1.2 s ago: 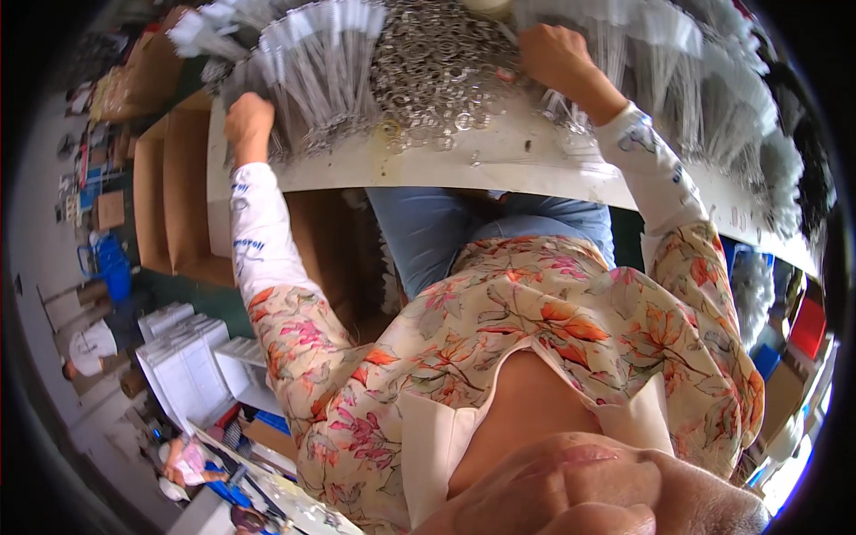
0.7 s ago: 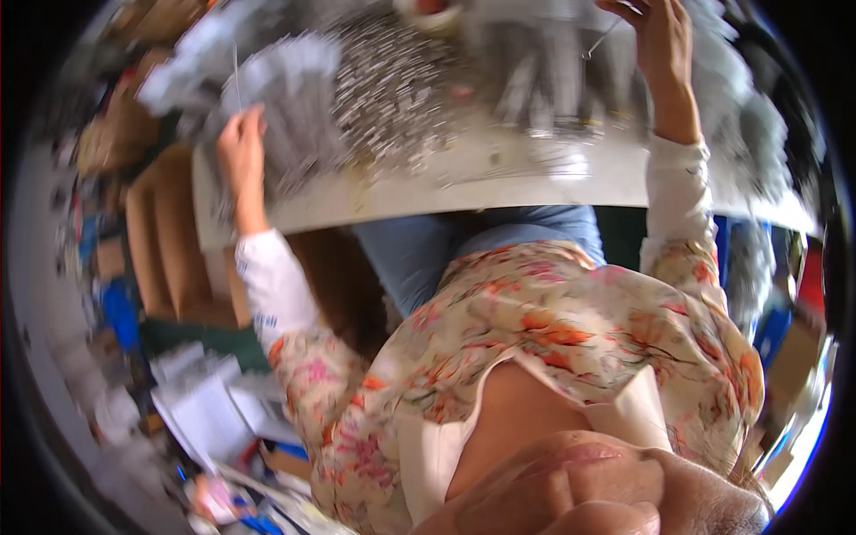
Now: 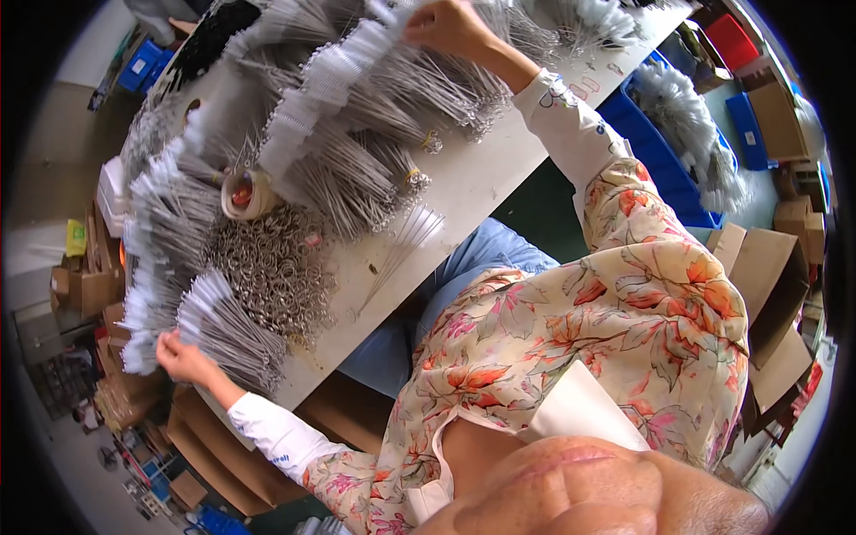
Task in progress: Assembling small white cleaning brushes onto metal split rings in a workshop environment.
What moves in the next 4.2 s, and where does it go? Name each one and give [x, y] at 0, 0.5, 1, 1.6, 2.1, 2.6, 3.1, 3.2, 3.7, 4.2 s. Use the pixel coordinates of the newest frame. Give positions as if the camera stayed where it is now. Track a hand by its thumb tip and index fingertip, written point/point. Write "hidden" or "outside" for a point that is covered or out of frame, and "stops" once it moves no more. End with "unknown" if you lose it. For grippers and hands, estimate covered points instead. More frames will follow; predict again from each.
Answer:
bunch of small white brushes: hidden hidden [231, 289] [355, 316] [323, 334] [547, 128] [350, 317] [346, 326] [304, 333] [309, 333]
metal split ring: hidden hidden hidden hidden hidden hidden [326, 334] [322, 339] [284, 336] [277, 332]
left hand: [166, 335]/[164, 331] [202, 339]/[207, 326] [275, 294]/[274, 271] [343, 278]/[324, 274] [354, 359]/[280, 293] [353, 314]/[341, 311] [318, 333]/[314, 324] [316, 343]/[309, 329] [288, 343]/[260, 331] [278, 341]/[252, 326]
right hand: [412, 23]/[417, 21] outside outside [308, 230]/[297, 250] [324, 335]/[332, 335] [488, 168]/[490, 164] [351, 328]/[343, 324] [347, 334]/[342, 332] [297, 335]/[303, 335] [288, 330]/[284, 330]

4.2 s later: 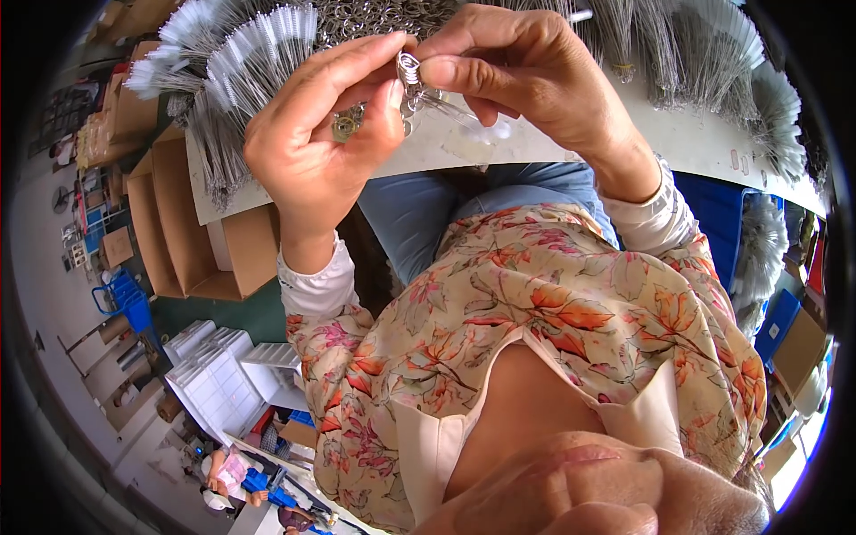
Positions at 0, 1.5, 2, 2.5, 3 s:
bunch of small white brushes: [448, 96] [359, 158] [294, 262] [329, 211] hidden
metal split ring: [405, 67] [318, 98] [278, 235] hidden hidden
left hand: [389, 80]/[388, 35] [280, 101]/[310, 85] [270, 237]/[284, 232] [361, 181]/[356, 178] [355, 219]/[360, 219]
right hand: [433, 70]/[413, 72] [380, 116]/[365, 108] [427, 140]/[425, 136] [447, 166]/[444, 163] [445, 174]/[445, 171]

